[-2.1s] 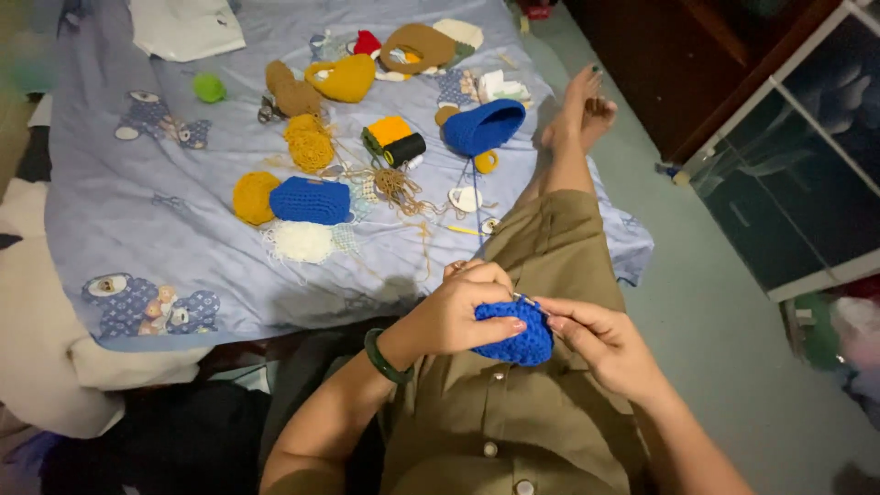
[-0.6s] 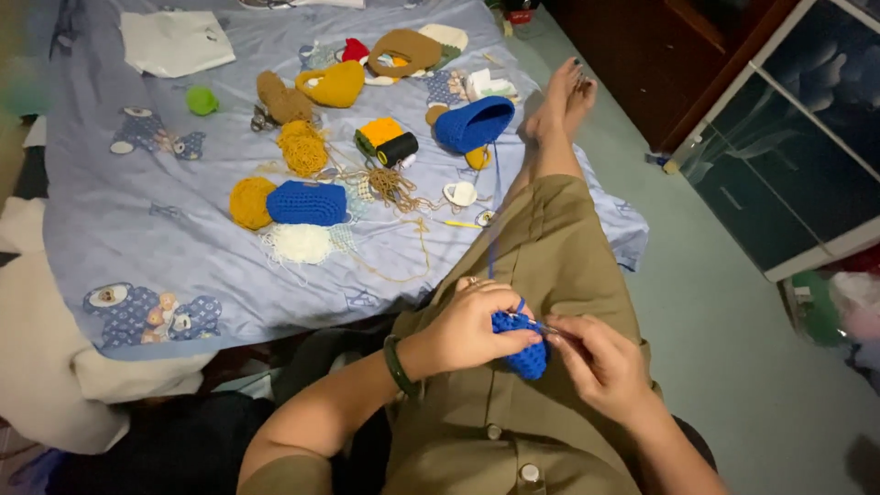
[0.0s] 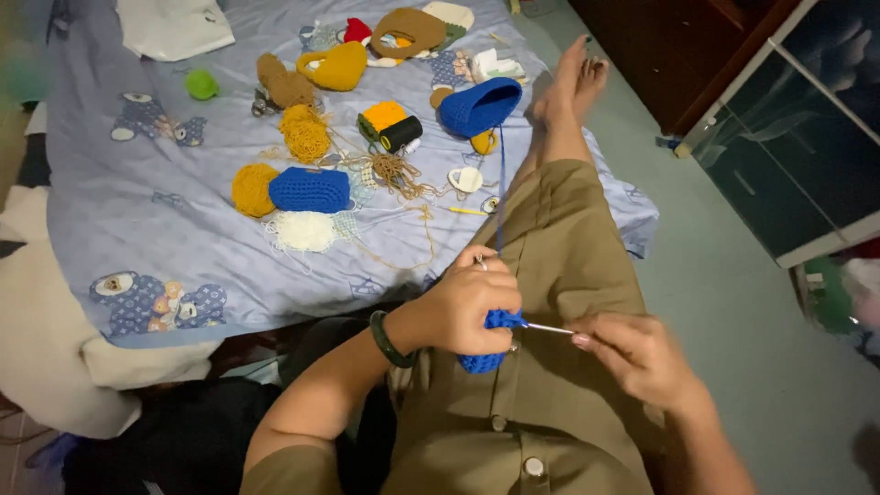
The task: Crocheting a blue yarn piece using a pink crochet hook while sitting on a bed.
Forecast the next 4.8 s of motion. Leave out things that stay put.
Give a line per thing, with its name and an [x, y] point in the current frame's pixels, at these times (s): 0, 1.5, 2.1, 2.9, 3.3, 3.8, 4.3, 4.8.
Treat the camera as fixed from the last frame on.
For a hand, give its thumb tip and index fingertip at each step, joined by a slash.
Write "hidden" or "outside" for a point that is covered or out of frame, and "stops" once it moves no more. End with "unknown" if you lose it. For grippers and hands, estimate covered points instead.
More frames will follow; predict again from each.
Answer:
small blue crochet piece: [490, 341] [499, 253] [529, 309] [539, 323] [532, 335] [532, 324] [505, 333] [535, 340]
pink crochet hook: [572, 333] [540, 289] [584, 329] [561, 318] [554, 325] [562, 321] [568, 325] [563, 332]
left hand: [507, 330]/[493, 320] [528, 299]/[515, 286] [526, 329]/[528, 327] [531, 340]/[510, 340] [535, 328]/[535, 305] [547, 324]/[544, 319] [516, 333]/[496, 327] [542, 344]/[508, 335]
right hand: [580, 342]/[569, 331] [558, 318]/[541, 296] [602, 332]/[555, 319] [572, 330]/[552, 308] [572, 339]/[548, 315] [565, 332]/[561, 313] [582, 332]/[577, 331] [574, 339]/[553, 322]

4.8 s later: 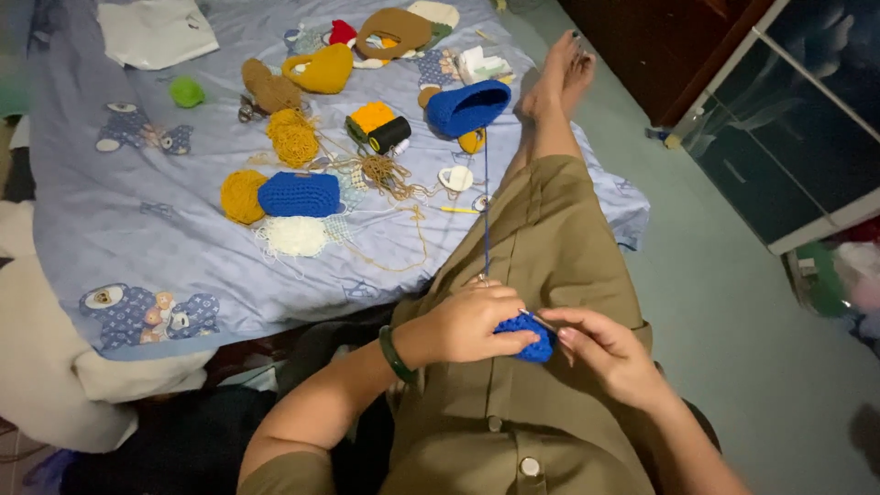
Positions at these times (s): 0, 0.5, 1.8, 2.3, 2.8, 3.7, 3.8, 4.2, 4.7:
small blue crochet piece: [527, 338] [523, 336] [505, 338] [491, 278] [505, 281] [512, 295] [511, 297] [510, 294] [499, 332]
pink crochet hook: [554, 329] [558, 328] [557, 329] [533, 303] [526, 290] [529, 308] [529, 310] [538, 310] [541, 313]
left hand: [534, 342]/[500, 334] [499, 346]/[500, 335] [504, 326]/[507, 324] [498, 306]/[488, 304] [515, 303]/[497, 286] [510, 326]/[498, 315] [511, 324]/[506, 301] [533, 318]/[524, 269] [508, 330]/[479, 322]
right hand: [565, 336]/[544, 319] [574, 342]/[554, 327] [546, 109]/[570, 59] [561, 107]/[577, 70] [546, 308]/[526, 294] [556, 326]/[533, 303] [557, 331]/[533, 308] [547, 316]/[536, 297] [570, 325]/[550, 314]

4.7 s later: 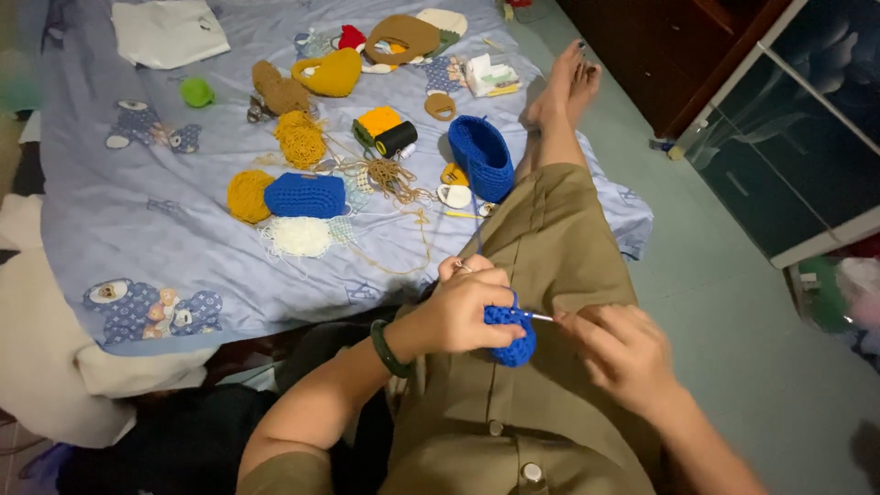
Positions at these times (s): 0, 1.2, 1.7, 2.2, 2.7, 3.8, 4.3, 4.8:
small blue crochet piece: [512, 337] [525, 340] [507, 296] [519, 292] [530, 332] [524, 323] [501, 348] [512, 350]
pink crochet hook: [555, 319] [555, 330] [535, 313] [563, 305] [555, 323] [550, 312] [572, 330] [565, 332]
left hand: [521, 335]/[491, 326] [511, 343]/[512, 335] [511, 322]/[500, 310] [520, 313]/[514, 298] [521, 331]/[526, 325] [535, 319]/[530, 304] [510, 347]/[511, 325] [529, 349]/[488, 335]
right hand: [584, 331]/[564, 320] [573, 341]/[552, 319] [576, 343]/[539, 319] [573, 316]/[544, 301] [577, 335]/[548, 316] [556, 323]/[554, 303] [590, 337]/[582, 337] [574, 328]/[568, 335]

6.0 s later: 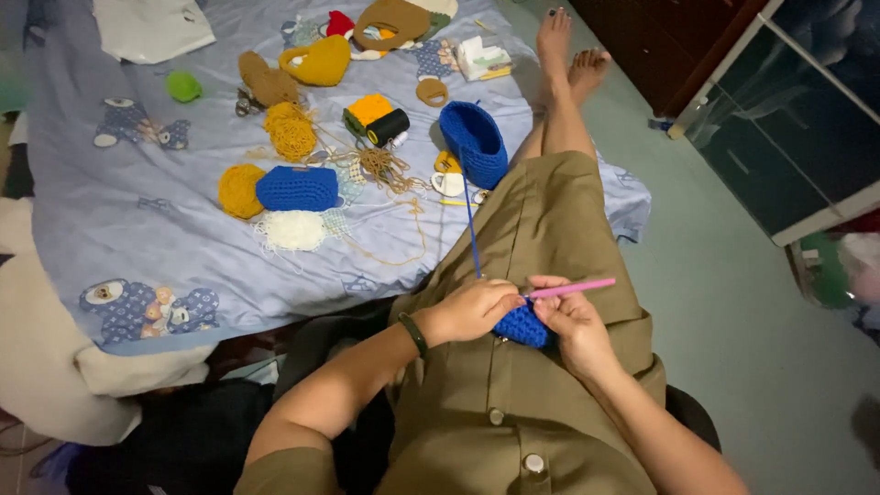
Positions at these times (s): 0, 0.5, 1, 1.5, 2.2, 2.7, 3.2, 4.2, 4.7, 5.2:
small blue crochet piece: [523, 325] [513, 309] [484, 289] [389, 238] [390, 226] [419, 272] [461, 269] [518, 201] [516, 216] [515, 223]
pink crochet hook: [567, 289] [555, 273] [504, 232] [344, 145] [359, 158] [396, 222] [448, 218] [554, 172] [544, 178] [547, 185]
large blue crocheted bag: [473, 143] [473, 143] [473, 143] [473, 143] [473, 143] [484, 150] [539, 195] [507, 190] [509, 157] [506, 151]
left hand: [518, 296]/[511, 308] [508, 282]/[497, 298] [464, 238]/[456, 264] [335, 172]/[358, 217] [352, 189]/[363, 196] [387, 245]/[394, 251] [435, 239]/[439, 250] [523, 185]/[509, 200] [517, 191]/[513, 201] [526, 187]/[511, 212]
right hand: [536, 302]/[535, 277] [536, 307]/[528, 289] [523, 327]/[568, 267] [565, 261]/[562, 254] [473, 188]/[472, 168] [476, 156]/[468, 157] [565, 154]/[562, 152] [557, 198]/[559, 185] [714, 219]/[718, 245] [624, 331]/[631, 320]

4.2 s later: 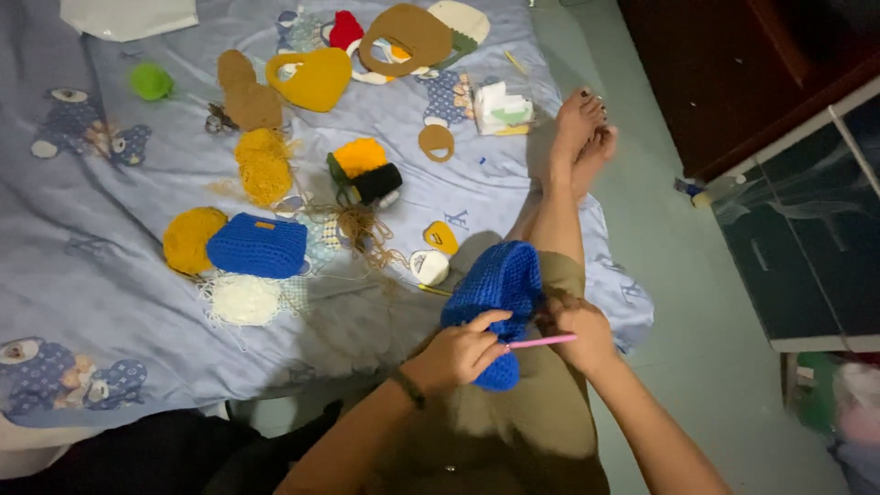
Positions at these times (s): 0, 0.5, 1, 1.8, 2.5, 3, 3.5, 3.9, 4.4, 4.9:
small blue crochet piece: [492, 366] [491, 359] [490, 361] [499, 361] [495, 358] [494, 360] [486, 379] [439, 482] outside outside
pink crochet hook: [542, 341] [533, 319] [536, 323] [538, 324] [526, 323] [519, 320] [508, 361] [431, 460] [358, 483] outside
large blue crocheted bag: [495, 289] [497, 281] [495, 278] [484, 271] [588, 101] [586, 114] [599, 114] stops
left hand: [502, 350]/[483, 356] [497, 331]/[492, 335] [510, 320]/[489, 341] [506, 337]/[497, 339] [498, 336]/[496, 341] [490, 335]/[476, 353] [478, 383]/[463, 386] [382, 480]/[399, 458] outside outside
right hand: [546, 326]/[552, 308] [715, 403]/[712, 430] [591, 448]/[601, 437] [526, 227]/[532, 240] [615, 144]/[631, 118] [605, 167]/[622, 140] [493, 276]/[494, 267] [593, 250]/[621, 236] outside [610, 188]/[625, 179]

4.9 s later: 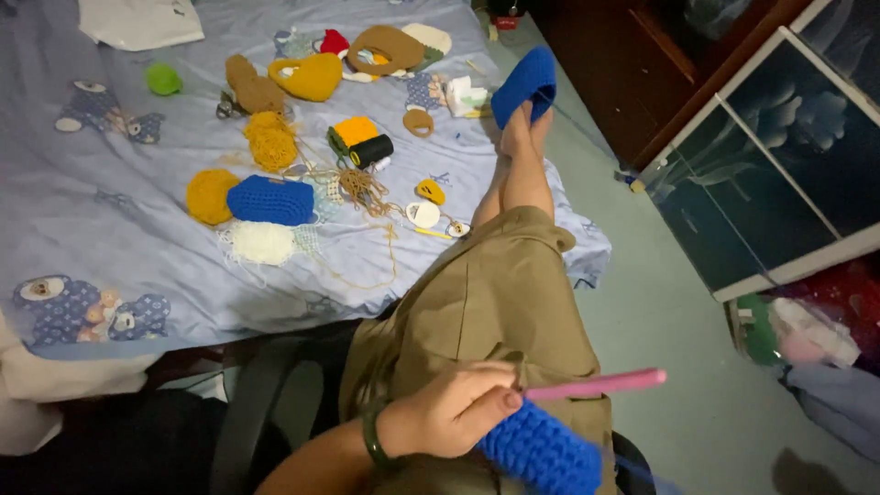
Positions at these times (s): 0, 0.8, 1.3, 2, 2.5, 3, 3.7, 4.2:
small blue crochet piece: [542, 448] [416, 384] [428, 390] [427, 388] [421, 373] [399, 317] [421, 304] [440, 341]
pink crochet hook: [594, 385] [473, 333] [463, 372] [469, 385] [452, 381] [444, 356] [459, 362] [467, 364]
left hand: [516, 399]/[484, 416] [423, 345]/[399, 371] [434, 405]/[443, 371] [425, 397]/[436, 371] [417, 384]/[433, 369] [420, 358]/[430, 344] [443, 344]/[438, 331] [439, 372]/[437, 347]
right hand: [548, 108]/[558, 106] [465, 358]/[485, 338] [460, 381]/[452, 357] [467, 392]/[456, 370] [502, 403]/[449, 377] [466, 388]/[449, 371] [457, 362]/[465, 333] [469, 369]/[465, 362]

